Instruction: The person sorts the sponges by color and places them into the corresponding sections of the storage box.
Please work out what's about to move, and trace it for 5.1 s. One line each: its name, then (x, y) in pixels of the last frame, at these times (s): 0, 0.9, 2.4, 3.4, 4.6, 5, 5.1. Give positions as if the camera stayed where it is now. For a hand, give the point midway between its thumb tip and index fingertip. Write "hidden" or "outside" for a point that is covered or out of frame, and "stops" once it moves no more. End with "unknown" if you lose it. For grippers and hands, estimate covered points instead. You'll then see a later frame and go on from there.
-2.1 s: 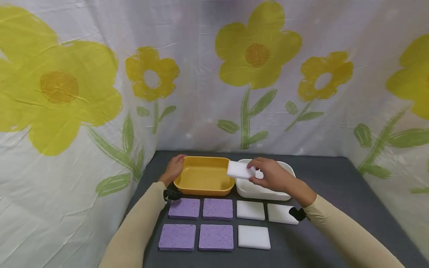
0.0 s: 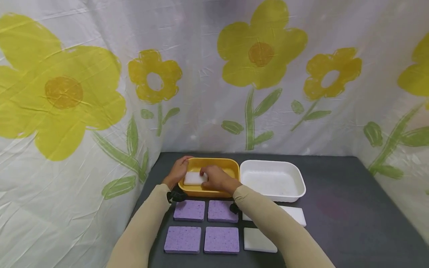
white sponge: (293, 215) (293, 215) (293, 215) (291, 219) (284, 208) (267, 191) (260, 185)
right hand: (198, 180) (222, 173) (291, 212) (295, 220) (291, 206) (273, 189) (266, 184)

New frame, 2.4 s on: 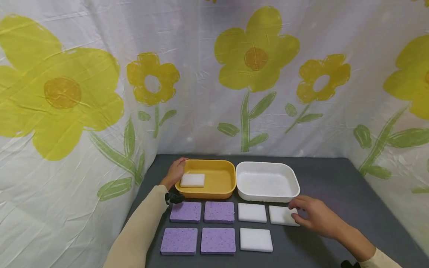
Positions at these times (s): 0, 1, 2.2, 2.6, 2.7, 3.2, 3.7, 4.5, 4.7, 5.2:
white sponge: (284, 216) (286, 216) (279, 202) (263, 187) (256, 181) (233, 172) (213, 172) (195, 177) stops
right hand: (286, 212) (289, 220) (285, 206) (268, 189) (261, 184) (237, 175) (218, 174) (201, 178) stops

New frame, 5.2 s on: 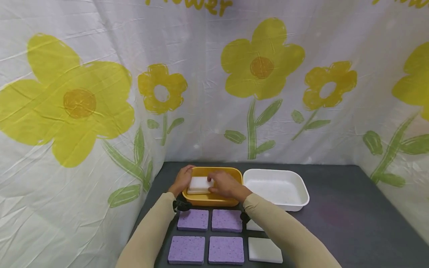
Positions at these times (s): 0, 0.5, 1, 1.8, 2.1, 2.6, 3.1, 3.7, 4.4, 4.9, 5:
right hand: (205, 185) (204, 183) (204, 185) (208, 186) (219, 187) (232, 190) (250, 201) (265, 222) (264, 249) (264, 248) (264, 244)

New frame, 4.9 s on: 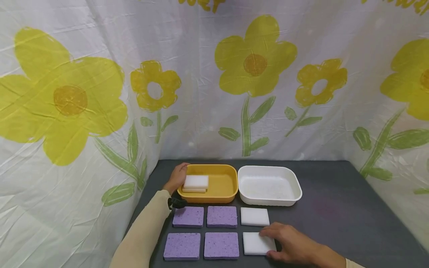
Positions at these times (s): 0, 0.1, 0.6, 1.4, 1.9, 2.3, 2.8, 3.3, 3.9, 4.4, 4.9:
white sponge: (259, 243) (260, 239) (254, 194) (224, 176) (221, 183) (217, 185) stops
right hand: (258, 242) (258, 238) (254, 195) (224, 177) (221, 184) (219, 187) (216, 185) (224, 179) (242, 182) (256, 203) (260, 217)

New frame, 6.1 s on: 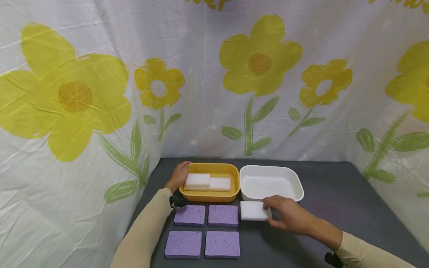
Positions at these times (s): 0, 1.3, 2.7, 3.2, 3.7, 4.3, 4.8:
white sponge: (255, 211) (226, 178) (221, 181) stops
left hand: (187, 164) (187, 164) (187, 164) (187, 164) (187, 163) (182, 154) (194, 151)
right hand: (261, 214) (229, 181) (222, 184) (223, 184) (237, 170) (270, 164) (285, 165)

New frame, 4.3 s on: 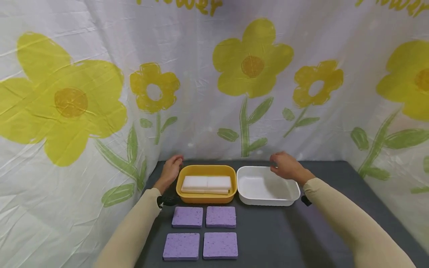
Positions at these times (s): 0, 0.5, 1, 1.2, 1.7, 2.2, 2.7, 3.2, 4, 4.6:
purple sponge: (220, 245) (220, 245) (220, 245) (220, 245) (220, 245) (220, 245) (223, 245) (223, 245) (237, 201) (256, 189)
left hand: (179, 157) (190, 153) (212, 180) (218, 196) (224, 227) (223, 244) (216, 248) (217, 248) (233, 201) (252, 190)
right hand: (266, 164) (281, 165) (280, 169) stops

